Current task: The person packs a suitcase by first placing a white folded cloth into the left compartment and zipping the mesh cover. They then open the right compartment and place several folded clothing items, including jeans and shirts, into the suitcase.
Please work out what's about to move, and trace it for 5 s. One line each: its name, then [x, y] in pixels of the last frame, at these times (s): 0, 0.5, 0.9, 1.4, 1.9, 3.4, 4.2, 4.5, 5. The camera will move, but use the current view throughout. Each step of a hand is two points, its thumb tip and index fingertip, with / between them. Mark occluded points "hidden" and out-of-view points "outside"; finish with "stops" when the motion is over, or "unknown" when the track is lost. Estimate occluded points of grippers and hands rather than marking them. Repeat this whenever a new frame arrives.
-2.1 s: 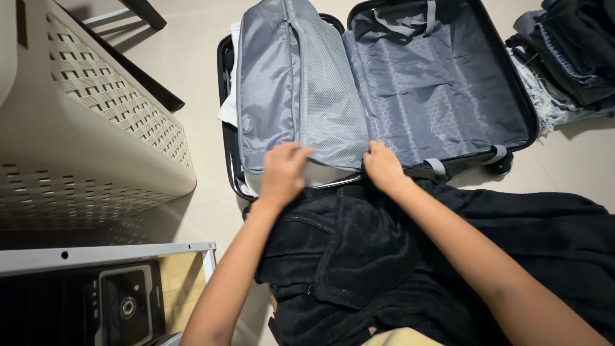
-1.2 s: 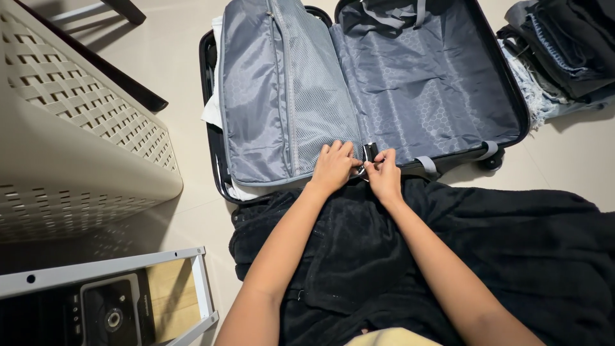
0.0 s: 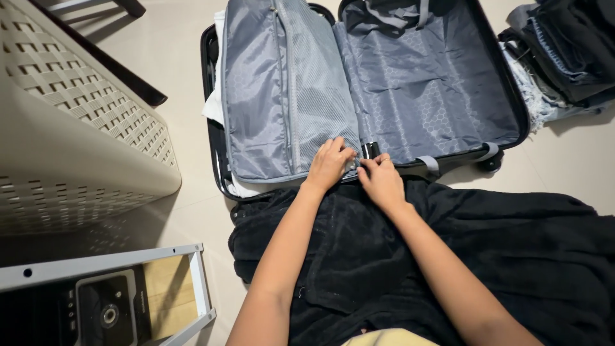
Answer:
gray mesh suitcase cover: [286, 91] [292, 93] [288, 92] [291, 94] [279, 96] [290, 112] [294, 119] [295, 117] [293, 113]
left hand: [350, 159]/[351, 156] [351, 167]/[358, 166] [357, 171]/[355, 169] [358, 171]/[359, 171] [260, 190]/[245, 182] [232, 49]/[214, 40] [285, 33]/[275, 29] [282, 31]/[277, 37] [240, 31]/[214, 41]
right hand: [360, 170]/[363, 161] [364, 170]/[382, 168] [368, 170]/[368, 173] [370, 171]/[369, 174] [300, 182]/[300, 160] [272, 59]/[281, 28] [283, 43]/[285, 36] [314, 30]/[315, 29] [272, 52]/[283, 43]

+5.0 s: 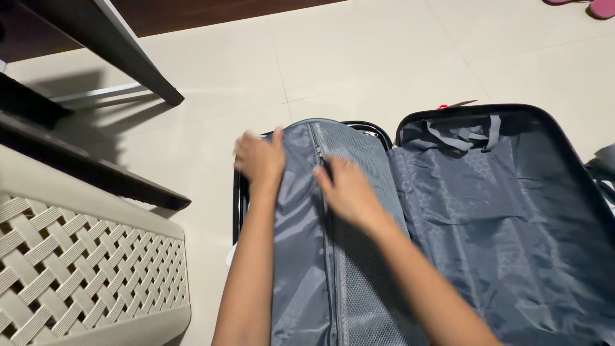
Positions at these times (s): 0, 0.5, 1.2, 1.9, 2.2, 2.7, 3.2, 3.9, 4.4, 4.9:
gray mesh suitcase cover: [332, 235] [352, 236] [439, 238] [425, 219] [425, 219] [425, 219] [425, 219] [425, 219] [425, 219] [430, 226]
white folded cloth: [232, 255] [232, 255] [312, 252] [324, 256] [326, 256] [328, 248] [331, 245] [319, 238] [320, 232] [324, 237]
left hand: [280, 129]/[247, 134] [362, 254]/[358, 226] [342, 156]/[314, 133] [288, 203]/[274, 182] [254, 211]/[264, 189] [318, 124]/[313, 110] [309, 138]/[304, 138] [279, 138]/[274, 140] [273, 134]/[262, 140] [323, 126]/[319, 134]
right hand: [319, 172]/[331, 155] [340, 182]/[347, 164] [466, 168]/[479, 171] [322, 173]/[332, 155] [324, 150]/[311, 144] [342, 140]/[352, 128] [324, 133]/[329, 124] [311, 136]/[316, 128] [313, 132]/[320, 128] [405, 127]/[418, 116]

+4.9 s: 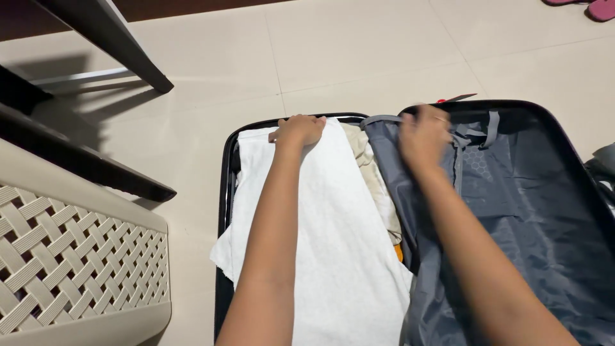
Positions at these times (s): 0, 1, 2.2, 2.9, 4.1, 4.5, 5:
gray mesh suitcase cover: [428, 226] [387, 241] [313, 220] [309, 215] [313, 216] [321, 217] [319, 212]
white folded cloth: [317, 235] [227, 239] stops
left hand: [321, 118]/[315, 126] [280, 109]/[282, 107] [356, 104]/[356, 103] [366, 121]/[366, 117] [323, 110]/[320, 109] [323, 106]/[316, 105] [323, 105]/[319, 102]
right hand: [407, 122]/[421, 110] [358, 202]/[352, 145] [285, 138]/[308, 114] [281, 137]/[305, 111] [342, 123]/[339, 117] [344, 112]/[337, 120] [329, 135]/[331, 118]

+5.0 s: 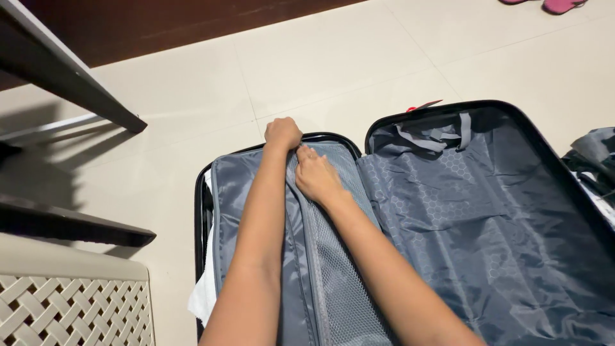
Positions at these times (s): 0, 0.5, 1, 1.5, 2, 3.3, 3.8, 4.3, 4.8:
black suitcase with gray lining: [394, 235] [394, 235] [394, 235] [409, 244] [404, 241] [396, 186] [388, 197] [387, 188] [387, 188]
gray mesh suitcase cover: [303, 245] [304, 244] [303, 264] [314, 276] [314, 276] [412, 268] [401, 268] [403, 279] [406, 268]
white folded cloth: [203, 293] [203, 293] [203, 293] [203, 293] [203, 293] [203, 293] [203, 293] [203, 293] [447, 339]
left hand: [295, 133]/[290, 131] [292, 127]/[287, 129] [268, 147]/[256, 150] [215, 306]/[202, 294] [209, 303]/[203, 308] [464, 329]/[472, 332] [263, 317]/[239, 310] [277, 341]/[255, 319] [316, 273]/[321, 262]
right hand: [302, 164]/[302, 146] [292, 155]/[299, 134] [290, 172]/[298, 150] [385, 248]/[399, 221] [397, 250]/[409, 246] [293, 316]/[284, 269] [304, 294]/[308, 287] [312, 338]/[327, 320] [300, 313]/[291, 299]

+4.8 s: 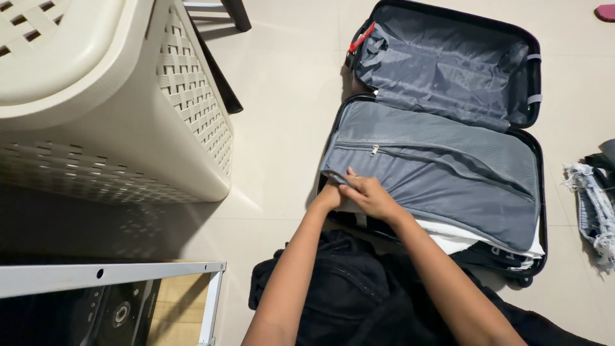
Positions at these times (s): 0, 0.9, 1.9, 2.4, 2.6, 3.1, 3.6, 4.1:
left hand: [353, 183]/[359, 179] [334, 163]/[334, 162] [335, 157]/[336, 148] [336, 136]/[332, 135] [340, 136]/[336, 133] [329, 161]/[327, 157] [323, 220]/[324, 208] [347, 198]/[339, 177]
right hand: [343, 187]/[338, 180] [338, 152]/[337, 144] [339, 153]/[338, 146] [338, 153]/[342, 138] [348, 149]/[348, 138] [345, 147]/[338, 141] [353, 204]/[340, 187] [351, 208]/[343, 187]

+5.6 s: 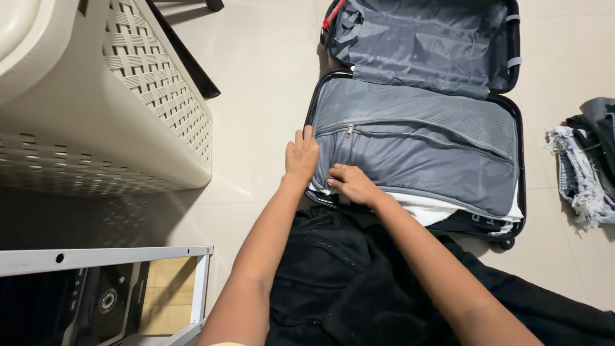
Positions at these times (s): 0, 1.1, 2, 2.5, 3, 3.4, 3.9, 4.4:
white folded cloth: [423, 208] [423, 208] [423, 208] [435, 200] [416, 211] [423, 208] stops
left hand: [310, 147]/[309, 146] [304, 182]/[305, 170] [328, 192]/[322, 185] [426, 215]/[450, 202] [425, 205]/[420, 187] [361, 190]/[356, 185] [321, 186]/[306, 174] [310, 178]/[309, 175]
right hand: [329, 182]/[331, 181] [315, 182]/[313, 169] [390, 207]/[384, 194] [459, 198]/[461, 186] [457, 220]/[450, 212] [449, 217]/[446, 210] [363, 185]/[363, 172] [350, 182]/[346, 176]

